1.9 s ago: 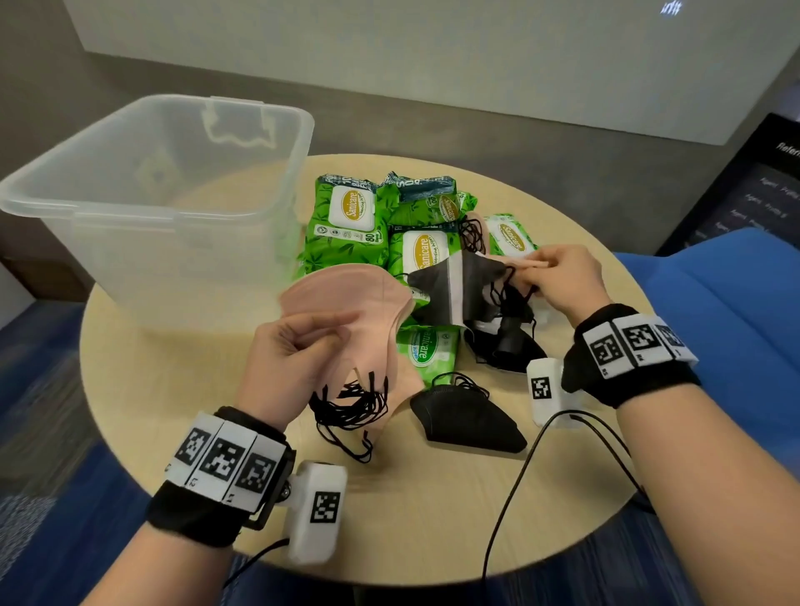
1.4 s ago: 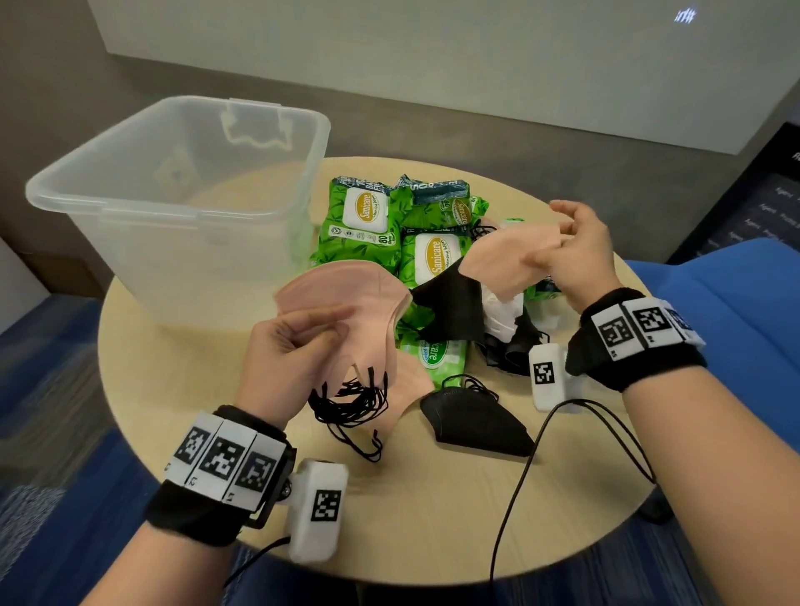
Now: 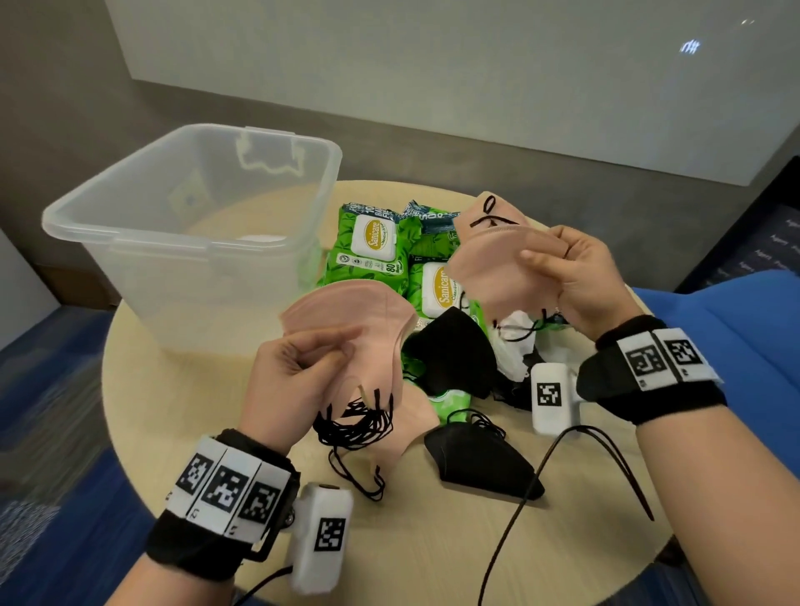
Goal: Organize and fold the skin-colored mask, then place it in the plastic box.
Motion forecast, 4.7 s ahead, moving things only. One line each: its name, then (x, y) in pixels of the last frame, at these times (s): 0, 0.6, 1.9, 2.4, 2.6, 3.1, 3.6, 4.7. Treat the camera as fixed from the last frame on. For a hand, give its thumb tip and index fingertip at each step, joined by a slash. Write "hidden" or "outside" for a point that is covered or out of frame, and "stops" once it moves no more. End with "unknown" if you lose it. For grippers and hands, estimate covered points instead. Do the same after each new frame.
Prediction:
stack of skin-colored masks: (356, 334) (317, 319) (338, 326) (316, 328) (323, 331) (330, 332) (332, 316) (347, 326)
small bunch of skin-colored masks: (500, 262) (434, 371) (475, 278) (387, 341) (397, 357) (393, 368) (401, 415) (401, 383)
left hand: (351, 347)/(363, 333) (315, 325)/(335, 317) (329, 335)/(336, 306) (345, 342)/(341, 290) (351, 350)/(343, 295) (311, 317)/(349, 322) (318, 327)/(317, 290) (347, 342)/(341, 299)
right hand: (517, 252)/(533, 247) (474, 321)/(471, 298) (493, 248)/(499, 200) (389, 303)/(354, 281) (378, 333)/(370, 303) (371, 340)/(388, 336) (412, 407)/(421, 394) (385, 352)/(400, 326)

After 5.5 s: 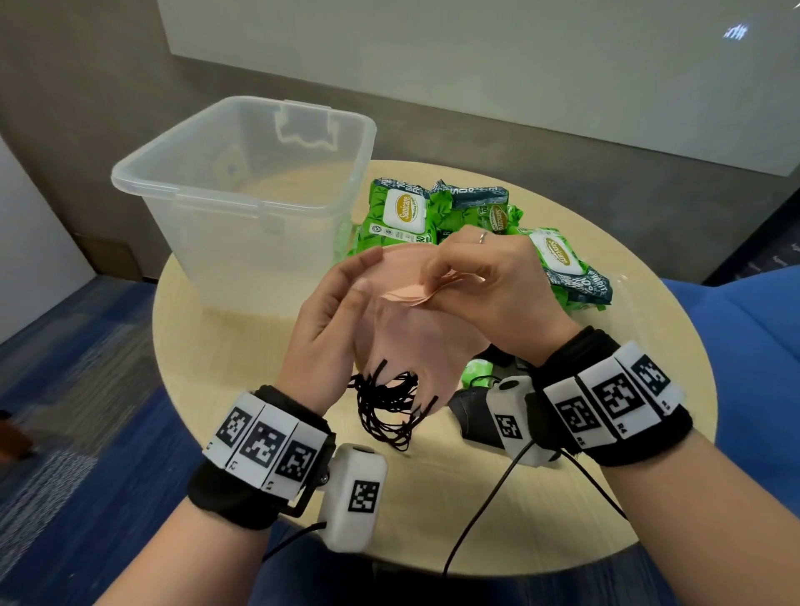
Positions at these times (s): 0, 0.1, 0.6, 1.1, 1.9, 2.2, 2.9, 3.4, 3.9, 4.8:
stack of skin-colored masks: (385, 281) (385, 281) (381, 304) (385, 305) (405, 311) (400, 308) (400, 297) (414, 305) (444, 268) (471, 246)
small bunch of skin-colored masks: (425, 337) (425, 337) (478, 273) (465, 340) hidden hidden hidden hidden hidden hidden
left hand: (368, 284)/(385, 251) (375, 292)/(383, 252) (398, 304)/(374, 251) (373, 286)/(396, 271) (364, 280)/(340, 240) (346, 266)/(326, 223) (380, 289)/(402, 275) (403, 304)/(405, 241) (399, 343)/(368, 254) (405, 295)/(393, 301)
right hand: (421, 291)/(430, 287) (426, 290)/(428, 288) (487, 227)/(500, 218) (439, 299)/(449, 261) (447, 260)/(431, 265) (419, 276)/(424, 260) (417, 289)/(416, 226) (431, 292)/(439, 246) (469, 258)/(466, 248) (495, 237)/(497, 223)

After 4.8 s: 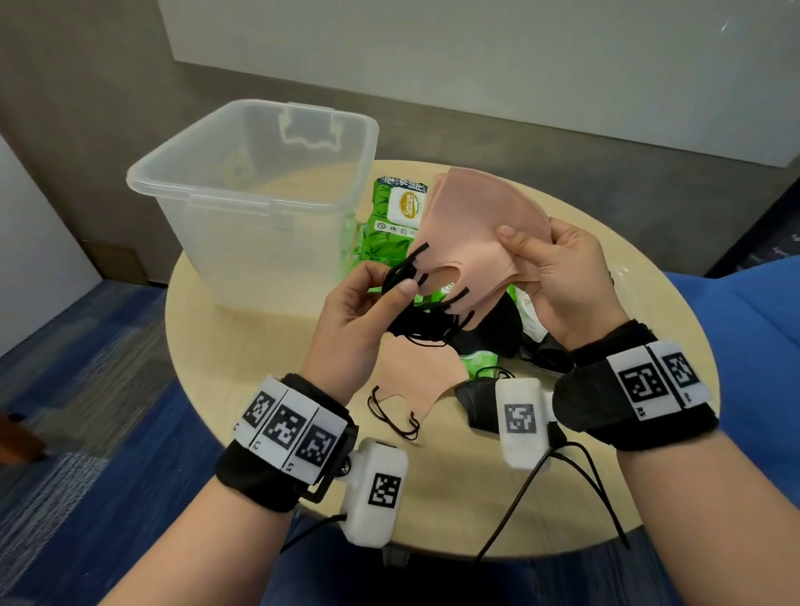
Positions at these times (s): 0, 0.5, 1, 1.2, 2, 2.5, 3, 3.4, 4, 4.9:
stack of skin-colored masks: (475, 237) (479, 231) (485, 231) (483, 231) (464, 247) (409, 273) (392, 264) (391, 276) (375, 293) (398, 276)
left hand: (412, 286)/(401, 292) (425, 310)/(400, 300) (417, 301)/(394, 325) (401, 302)/(402, 334) (421, 330)/(402, 259) (404, 296)/(414, 282) (380, 287)/(395, 269) (382, 290)/(388, 273) (368, 300)/(371, 271) (390, 285)/(398, 261)
right hand: (497, 229)/(499, 216) (500, 221)/(507, 205) (505, 222)/(509, 207) (501, 221)/(509, 208) (482, 229)/(488, 214) (420, 254)/(427, 233) (382, 295)/(401, 247) (397, 294)/(425, 237) (483, 254)/(482, 247) (514, 280)/(518, 281)

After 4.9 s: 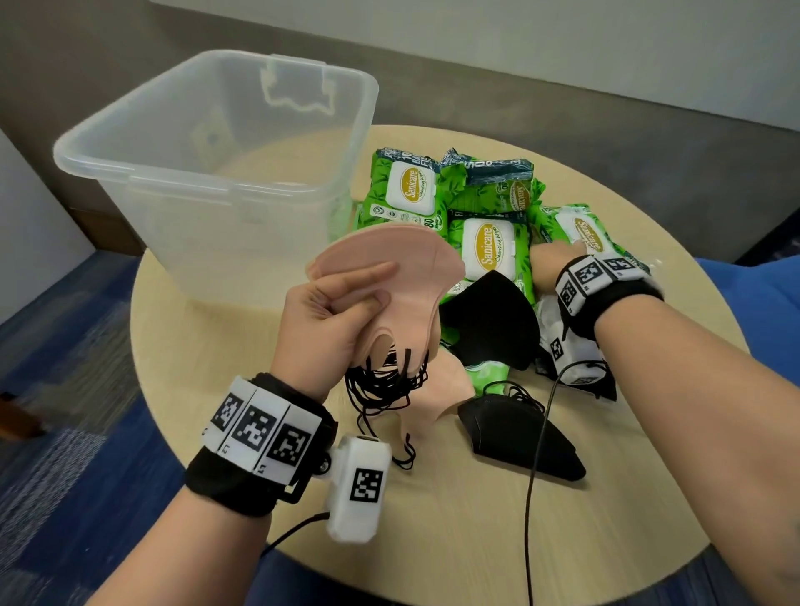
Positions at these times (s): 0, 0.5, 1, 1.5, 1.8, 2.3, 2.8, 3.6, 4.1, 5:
stack of skin-colored masks: (394, 282) (397, 285) (368, 279) (326, 293) (297, 294) (301, 300) (294, 295) (369, 342) (374, 333) (375, 332)
skin-colored mask with black loops: hidden (538, 255) (557, 191) (418, 312) (411, 413) (405, 396) (413, 355) (385, 382) (389, 369) (398, 377)
flat skin-colored mask with black loops: (436, 387) (436, 387) (436, 387) (436, 387) (436, 387) (392, 377) (412, 346) hidden hidden hidden
left hand: (385, 293)/(394, 266) (388, 297)/(397, 271) (359, 292)/(366, 267) (316, 300)/(317, 270) (288, 303)/(286, 271) (294, 309)/(294, 275) (287, 305)/(282, 267) (306, 285)/(375, 278) (334, 295)/(378, 306) (326, 299)/(362, 367)
right hand: (532, 274)/(536, 275) (534, 262)/(544, 271) (568, 206)/(577, 188) (447, 311)/(427, 274) (399, 396)/(401, 375) (403, 385)/(414, 332) (429, 329)/(434, 324) (385, 314)/(395, 288) (389, 313)/(386, 252) (407, 308)/(399, 275)

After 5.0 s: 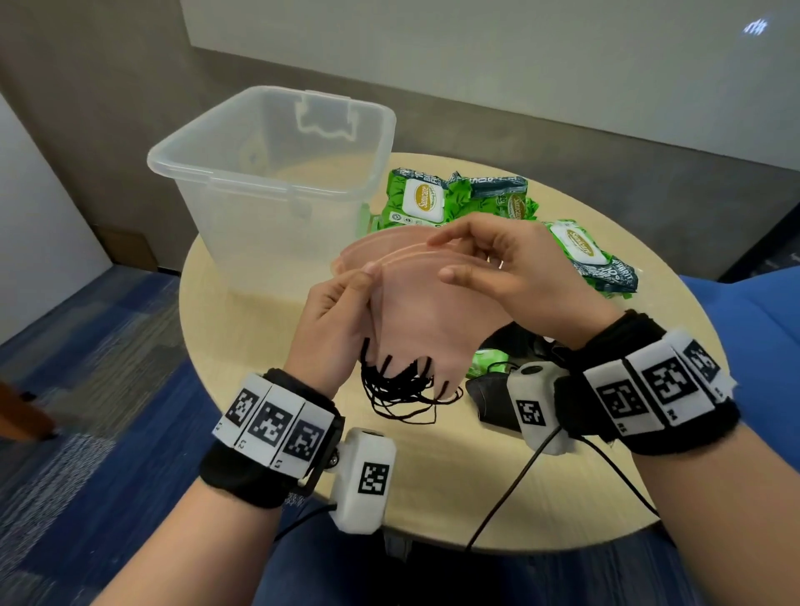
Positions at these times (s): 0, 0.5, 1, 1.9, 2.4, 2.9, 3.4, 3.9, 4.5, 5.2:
stack of skin-colored masks: (406, 294) (414, 300) (424, 306) (416, 300) (415, 301) (416, 302) (414, 303) (422, 295) (415, 303) (412, 295)
white mask: (566, 291) (566, 291) (566, 291) (566, 291) (566, 291) (566, 291) (566, 291) (566, 291) (558, 306) (583, 277)
left hand: (367, 270)/(397, 318) (419, 308)/(424, 293) (420, 297)/(418, 241) (381, 304)/(424, 284) (398, 306)/(430, 307) (414, 307)/(440, 323) (399, 307)/(431, 318) (408, 304)/(425, 285) (400, 309)/(416, 295) (398, 303)/(416, 285)
right hand: (432, 274)/(426, 249) (427, 279)/(425, 256) (430, 285)/(446, 272) (423, 260)/(437, 273) (422, 263)/(411, 231) (425, 256)/(419, 246) (408, 287)/(424, 231) (545, 274)/(550, 246) (542, 301)/(548, 285) (585, 213)/(617, 184)

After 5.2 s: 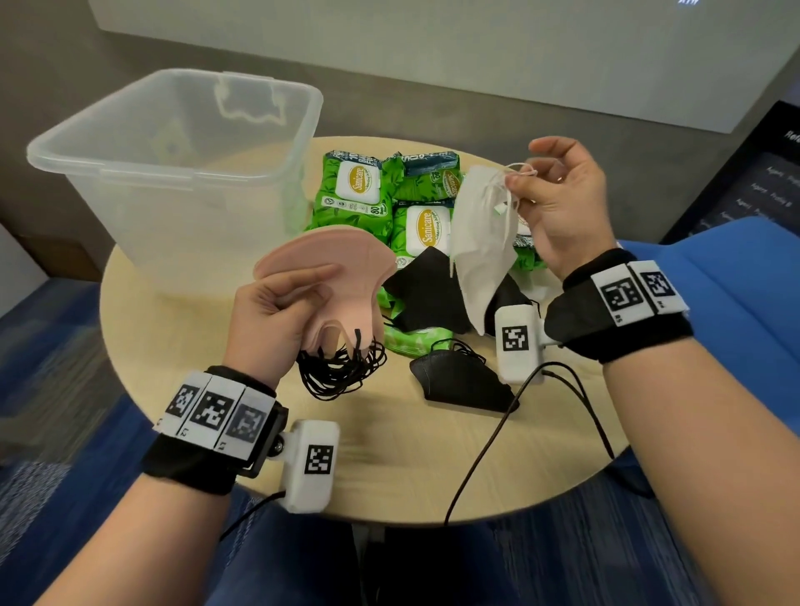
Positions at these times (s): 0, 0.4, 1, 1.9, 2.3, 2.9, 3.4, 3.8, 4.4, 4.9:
stack of skin-colored masks: (338, 280) (318, 281) (317, 282) (315, 281) (315, 280) (312, 281) (325, 282) (348, 280) (357, 282) (373, 294)
white mask: (482, 245) (429, 310) (418, 332) (409, 351) stops
white mask: hidden hidden hidden (413, 261) (440, 268) (422, 278) (432, 240) (418, 237) (317, 228) (331, 246)
left hand: (326, 289)/(339, 269) (308, 289)/(319, 270) (305, 290)/(313, 269) (301, 291)/(312, 272) (304, 289)/(313, 271) (297, 291)/(310, 275) (306, 290)/(321, 273) (330, 292)/(350, 282) (329, 297)/(358, 265) (346, 307)/(377, 275)
right hand: (504, 182)/(529, 151) (475, 260)/(463, 242) (415, 300)/(441, 261) (405, 315)/(405, 313) (440, 234)/(433, 221) (437, 238)/(426, 233) (434, 216)/(427, 212) (402, 230)/(401, 222) (347, 220)/(351, 230) (359, 261)/(343, 243)

